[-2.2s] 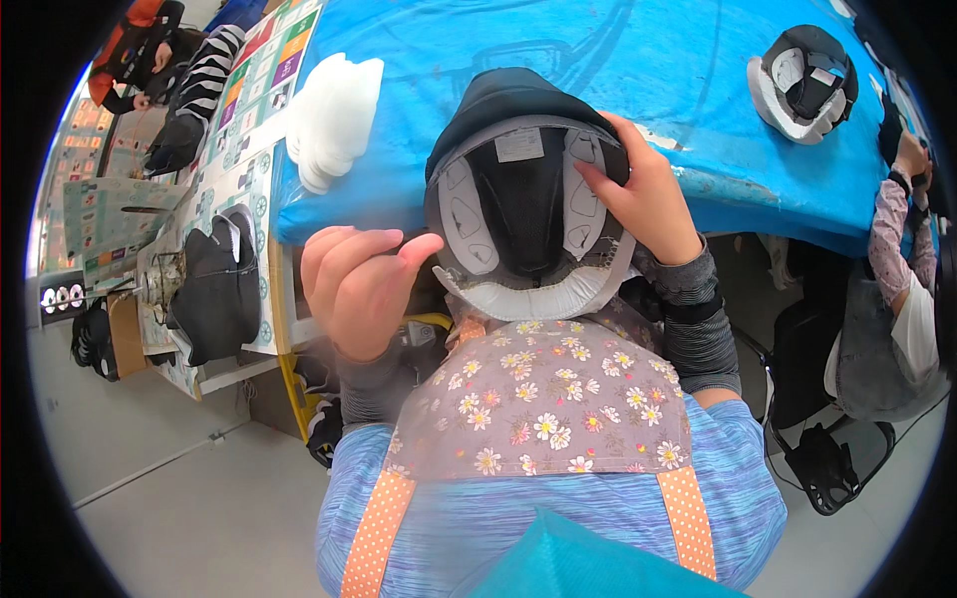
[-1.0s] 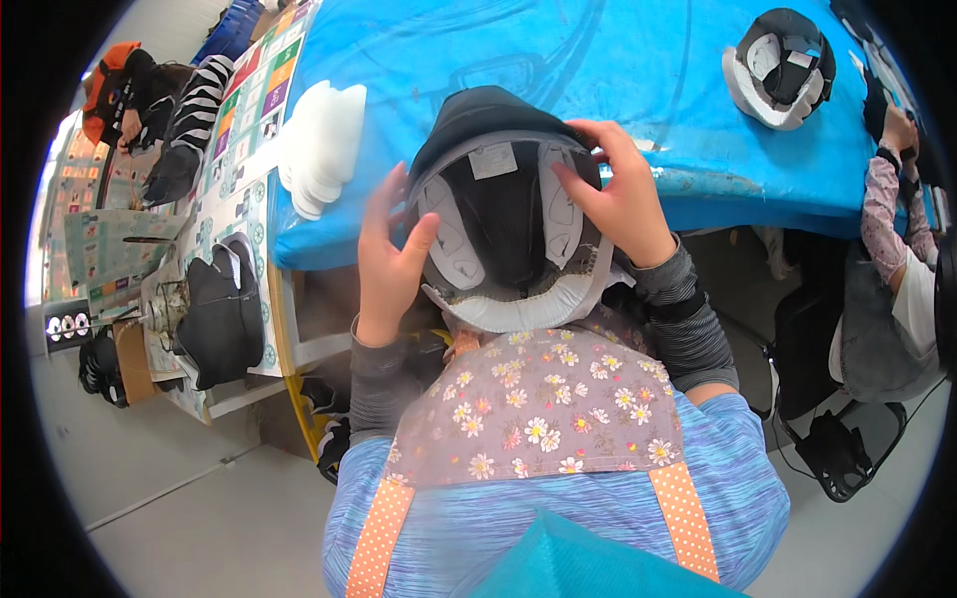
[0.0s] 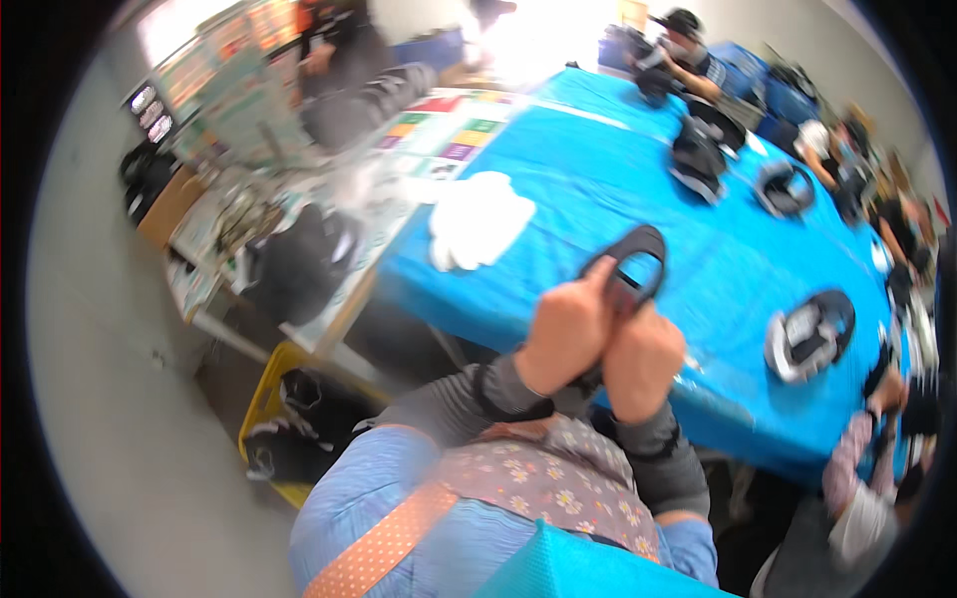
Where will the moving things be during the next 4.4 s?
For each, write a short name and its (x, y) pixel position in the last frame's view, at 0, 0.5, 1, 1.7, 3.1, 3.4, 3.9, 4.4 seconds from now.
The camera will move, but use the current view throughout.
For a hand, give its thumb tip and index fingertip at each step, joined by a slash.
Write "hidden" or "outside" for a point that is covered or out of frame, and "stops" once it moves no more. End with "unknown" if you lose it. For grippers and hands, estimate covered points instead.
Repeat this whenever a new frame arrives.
black and grey padded helmet liner: (616, 306) (611, 318) (594, 317) (475, 239) (287, 268) (305, 265) (311, 256) (330, 235)
left hand: (617, 292)/(608, 261) (571, 267)/(579, 242) (532, 274)/(538, 252) (268, 293)/(200, 296) (266, 235)/(268, 229) (281, 222)/(282, 222) (280, 223)/(281, 221) (311, 247)/(279, 209)
right hand: (625, 306)/(633, 322) (733, 333)/(700, 311) (697, 348)/(661, 341) (508, 208)/(511, 192) (279, 247)/(300, 208) (310, 247)/(305, 231) (475, 387)/(466, 370) (657, 432)/(648, 412)

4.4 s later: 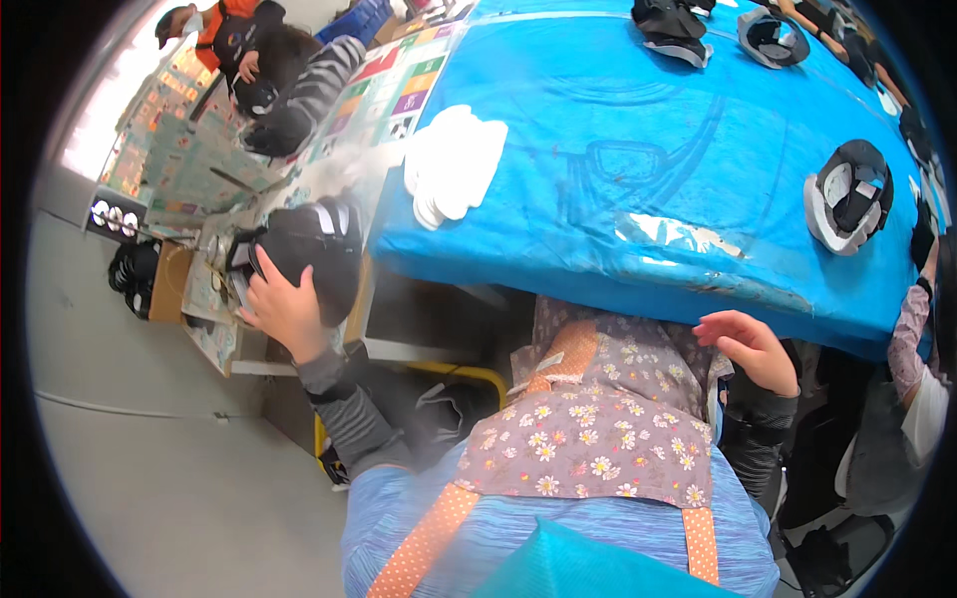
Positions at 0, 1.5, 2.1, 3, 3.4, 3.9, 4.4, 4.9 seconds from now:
black and grey padded helmet liner: (299, 262) (286, 276) stops
white curved insert strip: hidden (501, 149) (619, 228) (774, 226) (787, 251) (698, 258) (617, 261) (594, 251)
black and grey padded helmet liner: hidden (842, 175) (842, 175) (842, 175) (820, 172) (675, 217) (714, 270) (730, 274)
left hand: (298, 270)/(251, 251) (442, 156)/(445, 157) (582, 217)/(576, 183) (723, 137)/(704, 110) (785, 160)/(774, 162) (611, 261)/(602, 239) (529, 211)/(553, 171) (537, 191)/(567, 173)
right hand: (715, 342)/(701, 321) (685, 292)/(679, 262) (664, 251)/(649, 251) (774, 262)/(786, 214) (805, 289)/(793, 235) (711, 302)/(725, 231) (625, 305)/(672, 235) (613, 296)/(635, 230)

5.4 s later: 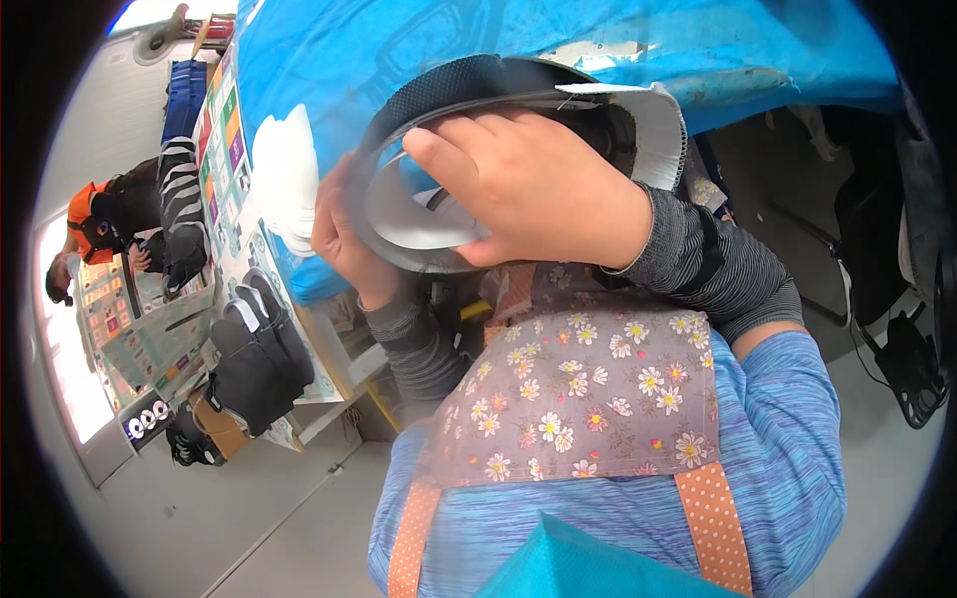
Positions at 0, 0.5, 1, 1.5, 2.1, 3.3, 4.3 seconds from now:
white curved insert strip: (389, 209) (387, 208) (380, 205) (387, 203) (387, 209) (409, 226) (385, 201)
black and grey padded helmet liner: (516, 161) (534, 150) (559, 148) (550, 150) (572, 150) (589, 146) (565, 145)
left hand: (329, 191)/(350, 157) (324, 191)/(343, 155) (321, 191)/(340, 155) (323, 193)/(341, 157) (320, 198)/(343, 160) (379, 133)/(364, 105) (323, 223)/(334, 151)
right hand: (469, 228)/(420, 146) (462, 220)/(423, 154) (459, 222)/(415, 150) (459, 221)/(426, 156) (452, 232)/(413, 143) (448, 249)/(434, 211) (448, 238)/(428, 226)

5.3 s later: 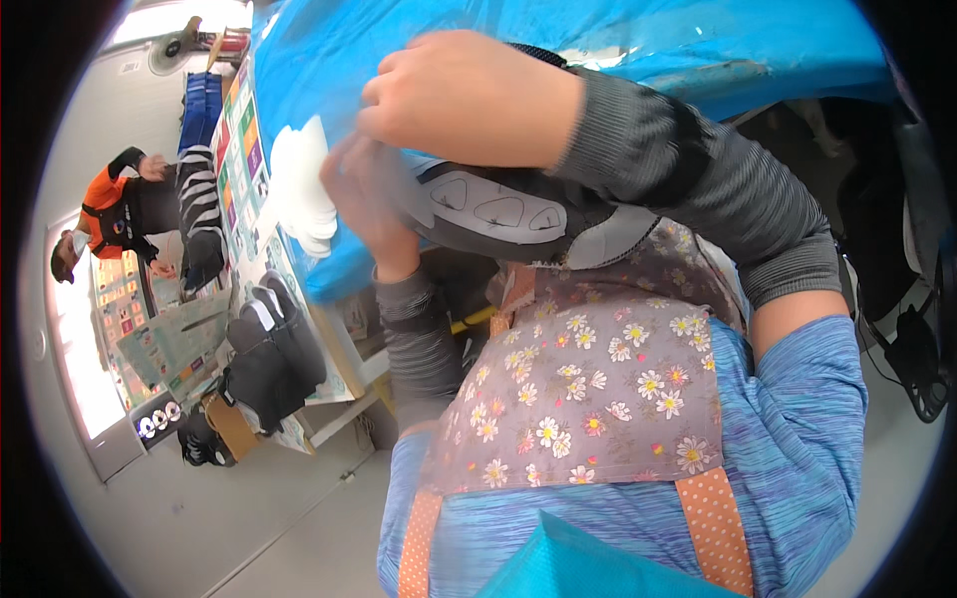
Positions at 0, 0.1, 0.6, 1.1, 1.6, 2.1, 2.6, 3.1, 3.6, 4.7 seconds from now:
black and grey padded helmet liner: (516, 187) (515, 174) (506, 167) (503, 163) (492, 183) (518, 186) (510, 180) (513, 168) (513, 169) (577, 178)
left hand: (353, 168)/(351, 136) (335, 157)/(337, 140) (397, 123)/(373, 121) (396, 122)/(382, 125) (386, 131)/(357, 138) (404, 144)/(391, 148) (441, 144)/(427, 145) (439, 140)/(425, 137) (426, 148)/(413, 146) (424, 92)/(441, 58)
right hand: (395, 122)/(390, 117) (401, 97)/(395, 95) (394, 66)/(390, 60) (398, 58)/(398, 52) (415, 62)/(426, 57) (460, 77)/(456, 68) (491, 75)/(493, 67) (522, 61)/(528, 49) (548, 66)/(546, 50) (559, 52)/(499, 37)

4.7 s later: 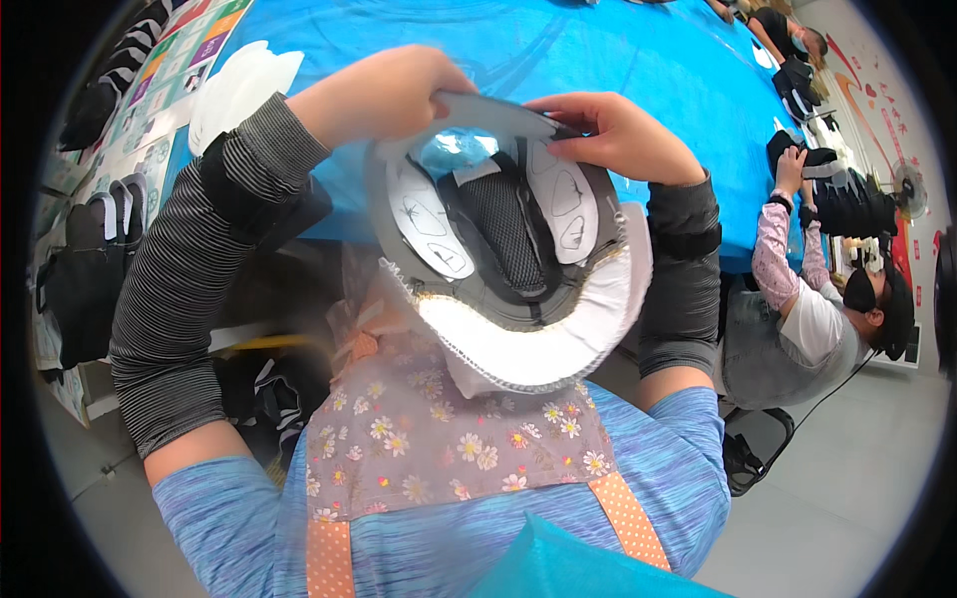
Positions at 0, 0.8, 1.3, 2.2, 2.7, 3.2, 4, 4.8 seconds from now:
black and grey padded helmet liner: (505, 242) (453, 276) stops
left hand: (441, 106)/(470, 92) (431, 133)/(460, 123) (449, 131)/(470, 122) (417, 139)/(412, 121) (396, 157)/(371, 148) (382, 166)/(339, 172) (418, 146)/(378, 146) (432, 146)/(397, 144)
right hand: (555, 150)/(523, 112) (522, 172)/(512, 148) (510, 173)/(519, 156) (516, 164)/(523, 165) (488, 149)/(503, 153) (483, 155)/(487, 154) (454, 139)/(473, 141) (482, 164)/(505, 171)

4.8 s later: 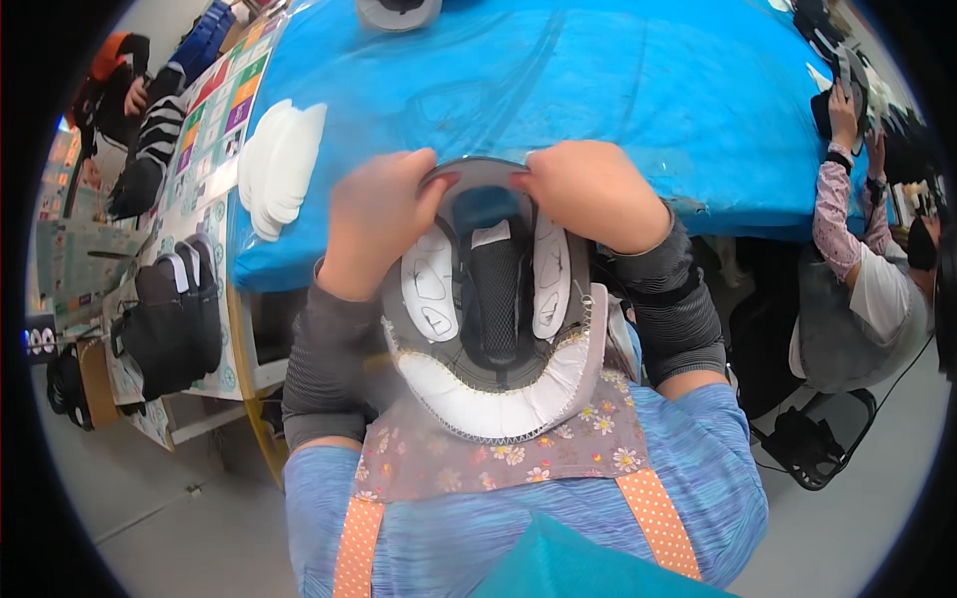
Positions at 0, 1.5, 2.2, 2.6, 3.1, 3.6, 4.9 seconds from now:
black and grey padded helmet liner: (493, 296) (495, 294) (482, 284) (486, 287) (471, 272) (402, 229) (108, 340)
left hand: (456, 174)/(424, 178) (429, 188)/(406, 164) (454, 181)/(420, 197) (425, 204)/(404, 216) (407, 184)/(385, 192) (306, 160)/(314, 154) (174, 342)/(153, 363)
right hand: (510, 181)/(536, 183) (543, 185)/(555, 160) (492, 199)/(508, 202) (509, 191)/(539, 200) (487, 178)/(509, 187) (523, 63)/(451, 69) (90, 325)/(84, 298)

